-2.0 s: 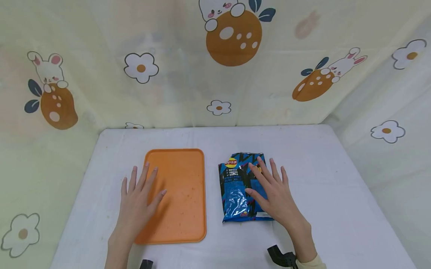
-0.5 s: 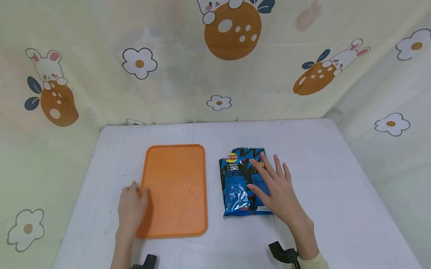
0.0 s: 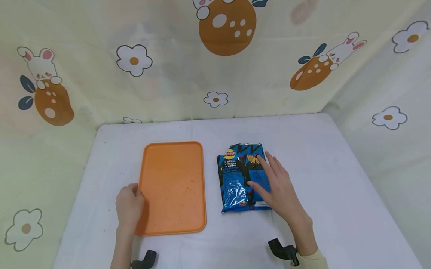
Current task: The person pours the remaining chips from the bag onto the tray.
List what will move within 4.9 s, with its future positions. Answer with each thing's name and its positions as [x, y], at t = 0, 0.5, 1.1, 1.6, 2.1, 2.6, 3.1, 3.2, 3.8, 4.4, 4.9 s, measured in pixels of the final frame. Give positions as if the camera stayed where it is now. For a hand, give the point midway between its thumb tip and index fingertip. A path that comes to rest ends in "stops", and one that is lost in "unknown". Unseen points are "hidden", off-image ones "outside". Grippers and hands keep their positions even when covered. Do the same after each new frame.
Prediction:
blue chip bag: [243, 178] [243, 178] [243, 178] [244, 177] [243, 176] [243, 175] [242, 175] [243, 174] [241, 171] [239, 166] [233, 162]
right hand: [259, 170] [266, 173] [266, 182] [264, 186] [265, 184] [265, 184] [265, 184] [265, 183] [265, 180] [263, 179] [258, 177]

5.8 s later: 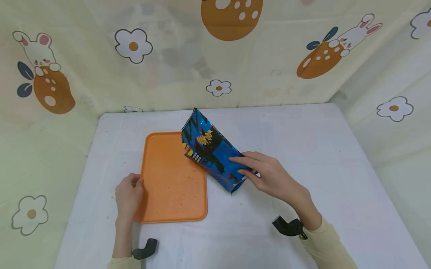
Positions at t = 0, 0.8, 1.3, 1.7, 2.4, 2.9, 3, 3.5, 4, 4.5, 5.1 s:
blue chip bag: [215, 152] [200, 156] [195, 158] [193, 158] [193, 160] [192, 159] [191, 158] [195, 158] [194, 160] [193, 159] [194, 153]
right hand: [242, 166] [225, 166] [221, 166] [220, 163] [220, 162] [219, 162] [219, 163] [223, 161] [221, 163] [221, 162] [222, 158]

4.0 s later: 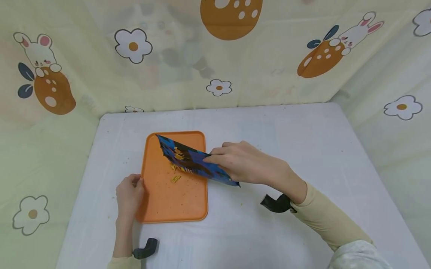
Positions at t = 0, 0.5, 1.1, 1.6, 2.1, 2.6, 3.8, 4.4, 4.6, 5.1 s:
blue chip bag: [194, 160] [193, 159] [194, 154] [191, 153] [194, 155] [195, 157] [197, 158] [197, 155] [199, 155] [203, 150]
right hand: [221, 163] [221, 162] [222, 158] [221, 158] [221, 154] [221, 155] [221, 155] [222, 154] [224, 155] [231, 155]

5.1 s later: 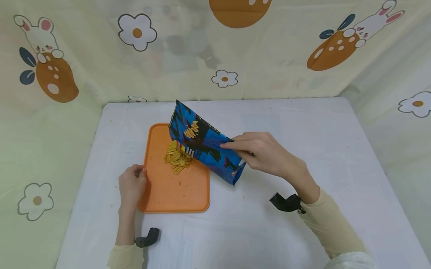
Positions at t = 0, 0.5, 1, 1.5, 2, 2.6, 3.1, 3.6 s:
blue chip bag: [207, 143] [223, 146] [253, 144] [281, 145] [278, 144] [260, 145] [253, 146] [247, 158]
right hand: [236, 149] [251, 153] [277, 153] [304, 154] [301, 153] [279, 156] [257, 168] [239, 181]

